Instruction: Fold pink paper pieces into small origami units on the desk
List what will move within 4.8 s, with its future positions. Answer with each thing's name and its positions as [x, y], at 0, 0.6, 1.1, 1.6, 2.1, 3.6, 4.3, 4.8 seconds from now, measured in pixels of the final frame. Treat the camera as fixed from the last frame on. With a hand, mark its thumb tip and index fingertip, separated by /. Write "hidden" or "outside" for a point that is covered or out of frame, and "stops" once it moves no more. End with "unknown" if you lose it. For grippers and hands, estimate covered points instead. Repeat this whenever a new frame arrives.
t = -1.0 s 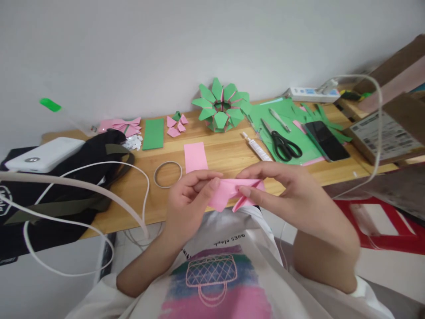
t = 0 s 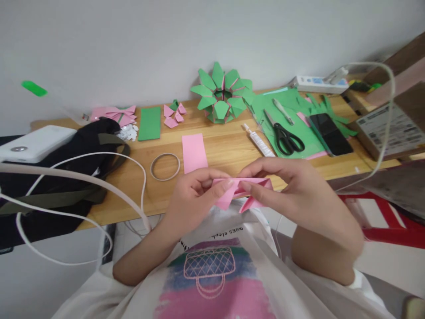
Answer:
folded pink paper piece: [239, 191] [239, 191] [238, 190] [239, 189] [238, 188] [224, 146] stops
left hand: [234, 182]/[234, 182] [233, 181]/[235, 184] [232, 180]/[234, 184] [232, 179]/[235, 182] [232, 178]/[234, 184] [228, 154]/[226, 150] [231, 155]/[224, 152] [227, 148]/[222, 149]
right hand: [241, 183]/[239, 186] [242, 182]/[242, 191] [241, 180]/[240, 188] [238, 186]/[241, 187] [238, 180]/[241, 186] [225, 138]/[230, 150] [225, 143]/[229, 152] [224, 143]/[228, 151]

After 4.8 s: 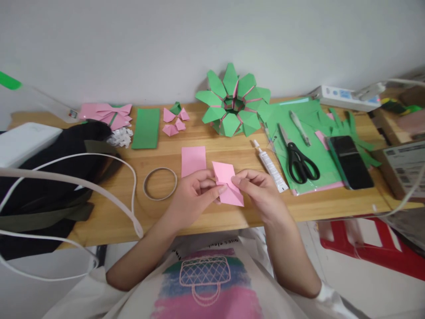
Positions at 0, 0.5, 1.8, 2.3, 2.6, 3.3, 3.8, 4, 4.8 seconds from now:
folded pink paper piece: [228, 184] [224, 185] [220, 204] [204, 196] [200, 178] [197, 185] stops
thin roll of tape: [161, 183] [161, 183] [161, 183] [161, 183] [161, 183] [214, 221] [212, 227] [204, 226] [208, 195]
black-handled scissors: [297, 158] [297, 158] [297, 158] [297, 158] [297, 158] [297, 158] [297, 158] [296, 159] [349, 169]
left hand: [234, 188]/[227, 181] [232, 183]/[222, 182] [218, 188]/[212, 202] [187, 183]/[193, 187] [169, 193]/[172, 197] [204, 239]/[216, 210] [209, 239]/[217, 218] [207, 227]/[207, 211] [215, 191]/[208, 167]
right hand: [231, 179]/[234, 186] [227, 187]/[230, 189] [217, 197]/[226, 206] [202, 190]/[213, 198] [205, 173]/[210, 172] [216, 236]/[206, 236] [273, 184]/[268, 175] [302, 172]/[304, 170] [399, 230]/[298, 181]

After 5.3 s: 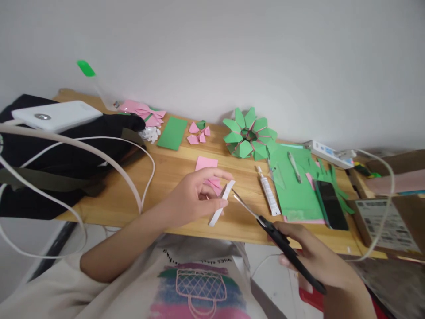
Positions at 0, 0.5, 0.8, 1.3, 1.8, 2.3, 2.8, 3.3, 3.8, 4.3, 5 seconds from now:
thin roll of tape: [221, 204] [220, 218] [218, 222] [175, 181] [165, 176] stops
black-handled scissors: [276, 234] [279, 233] [280, 233] [294, 193] [289, 182] [292, 188] stops
small white piece of tape: hidden hidden hidden hidden [209, 182] [226, 180] [233, 175] [227, 176] [225, 177] [223, 175] [222, 180]
left hand: [229, 203]/[232, 182] [229, 212]/[236, 194] [228, 215]/[237, 198] [187, 186]/[206, 179] [206, 185]/[207, 182] [215, 189]/[226, 181] [205, 201]/[214, 196] [207, 199]/[211, 193] [208, 200]/[211, 191] [206, 207]/[211, 191] [206, 206]/[211, 189]
right hand: [273, 255]/[274, 250] [273, 251]/[283, 254] [276, 251]/[294, 258] [288, 199]/[297, 213] [277, 189]/[273, 188] [225, 186]/[222, 187] [224, 193]/[231, 179] [223, 192]/[225, 176] [225, 193]/[225, 176] [221, 192]/[223, 172] [223, 193]/[222, 175]

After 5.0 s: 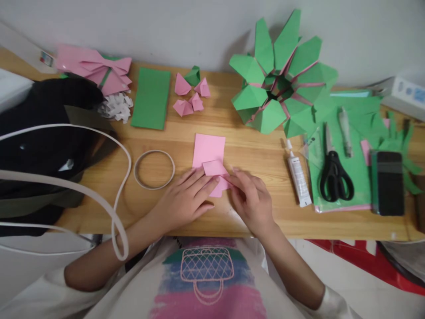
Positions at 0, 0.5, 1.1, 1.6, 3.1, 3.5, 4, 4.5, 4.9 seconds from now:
small white piece of tape: [232, 170] [231, 171] [220, 177] [219, 178] hidden hidden hidden hidden hidden
left hand: [213, 202]/[217, 180] [215, 199]/[217, 179] [214, 199]/[218, 181] [213, 198]/[217, 179] [213, 191]/[214, 177] [213, 190]/[214, 176] [212, 190]/[214, 177] [202, 190]/[208, 185] [216, 192]/[218, 171]
right hand: [233, 186]/[231, 168] [233, 190]/[230, 172] [227, 175]/[226, 182] [224, 176]/[226, 182] [228, 171]/[227, 173] [230, 173]/[238, 176] [230, 182]/[221, 178] [232, 182]/[228, 180] [236, 182]/[223, 176]

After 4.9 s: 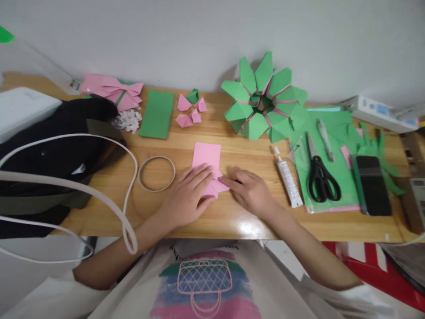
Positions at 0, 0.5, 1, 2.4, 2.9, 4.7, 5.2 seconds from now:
folded pink paper piece: [214, 182] [214, 185] [212, 186] outside outside hidden hidden
left hand: [213, 194]/[215, 175] [212, 199]/[214, 174] [212, 199]/[220, 173] outside/[258, 317] unknown
right hand: [231, 183]/[219, 179] [210, 217]/[212, 188] [204, 219]/[213, 182] outside unknown

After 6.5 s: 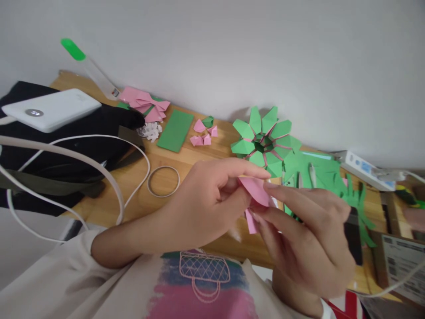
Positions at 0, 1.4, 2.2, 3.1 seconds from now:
folded pink paper piece: [254, 198] [178, 192] [179, 173] [243, 185]
left hand: [249, 191]/[276, 182] [168, 184]/[175, 176] [165, 166]/[170, 158] [240, 165]/[244, 163]
right hand: [260, 214]/[247, 212] [160, 117]/[163, 122] [148, 110]/[153, 122] [259, 194]/[260, 191]

